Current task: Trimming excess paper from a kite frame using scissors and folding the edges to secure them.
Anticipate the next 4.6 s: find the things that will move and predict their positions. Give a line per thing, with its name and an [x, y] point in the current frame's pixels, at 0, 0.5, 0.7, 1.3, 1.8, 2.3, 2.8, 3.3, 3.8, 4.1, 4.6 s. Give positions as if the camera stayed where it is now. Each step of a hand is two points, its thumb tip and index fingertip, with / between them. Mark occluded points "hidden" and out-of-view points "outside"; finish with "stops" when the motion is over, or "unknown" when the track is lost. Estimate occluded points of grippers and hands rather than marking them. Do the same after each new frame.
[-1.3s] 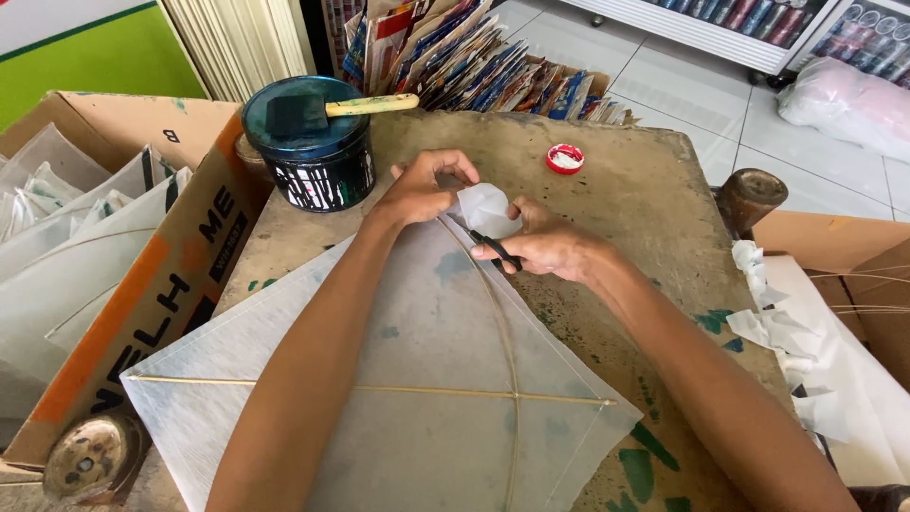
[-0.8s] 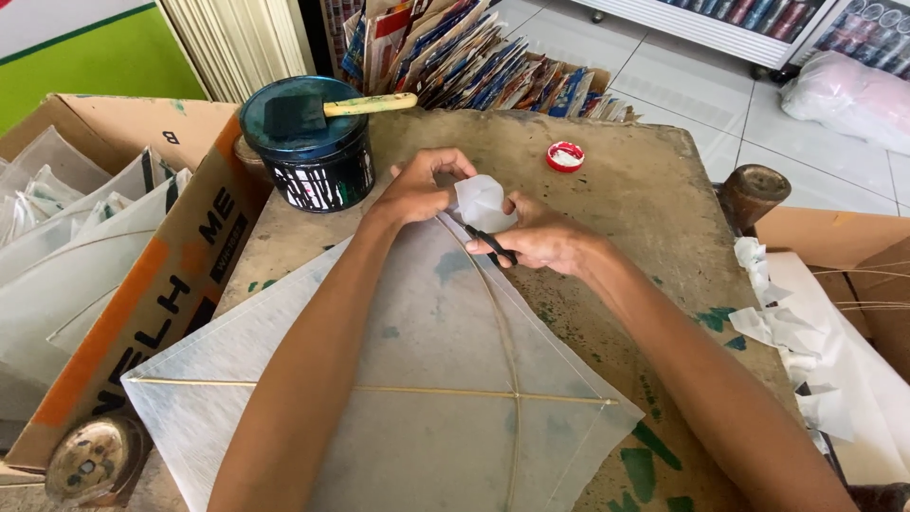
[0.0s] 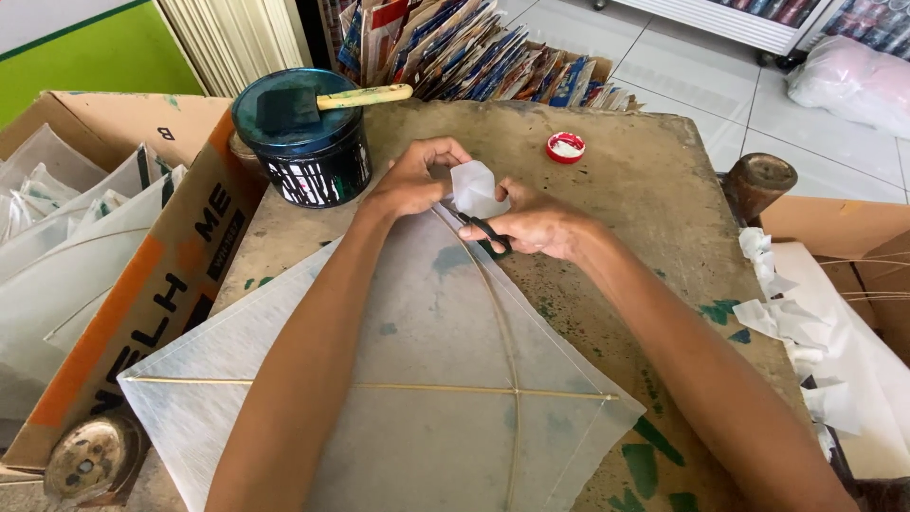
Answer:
black-handled scissors: [478, 228] [473, 226] [473, 223] [470, 220] [467, 217] [461, 214] [459, 212] [529, 225] [575, 238] [589, 242] [601, 186]
white paper scrap: [475, 188] [474, 187] [472, 184] [467, 181] [464, 175] [460, 174] [459, 174] [485, 165] [572, 200] [585, 200] [582, 222]
left hand: [470, 181]/[473, 166] [468, 180]/[473, 163] [468, 181]/[473, 160] [463, 181]/[471, 155] [453, 178]/[466, 147] [455, 172]/[463, 143] [457, 158]/[459, 139] [453, 139]/[463, 148] [558, 210]/[521, 176] [495, 226]/[541, 181] [566, 174]/[557, 164]
right hand: [457, 240]/[489, 207] [452, 235]/[483, 203] [448, 233]/[482, 202] [444, 227]/[478, 197] [439, 223]/[472, 192] [430, 223]/[466, 186] [432, 223]/[467, 184] [533, 250]/[544, 207] [559, 256]/[600, 229] [572, 262]/[609, 237] [607, 201]/[642, 182]

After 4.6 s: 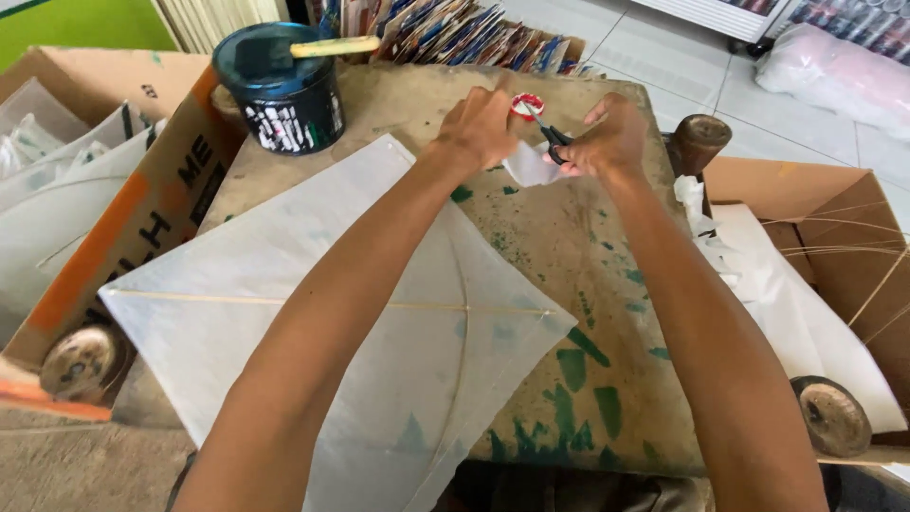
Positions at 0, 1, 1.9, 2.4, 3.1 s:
black-handled scissors: [550, 137] [604, 138] stops
white paper scrap: [530, 165] [582, 173] [702, 188] [704, 153] [686, 186]
left hand: [514, 119]/[508, 112] [567, 137]/[575, 131] [721, 166]/[709, 133] [698, 146]/[714, 140] [673, 170]/[666, 178]
right hand: [556, 149]/[584, 130] [606, 146]/[621, 125] [715, 189]/[777, 126] [703, 163]/[748, 127] [708, 172]/[733, 151]

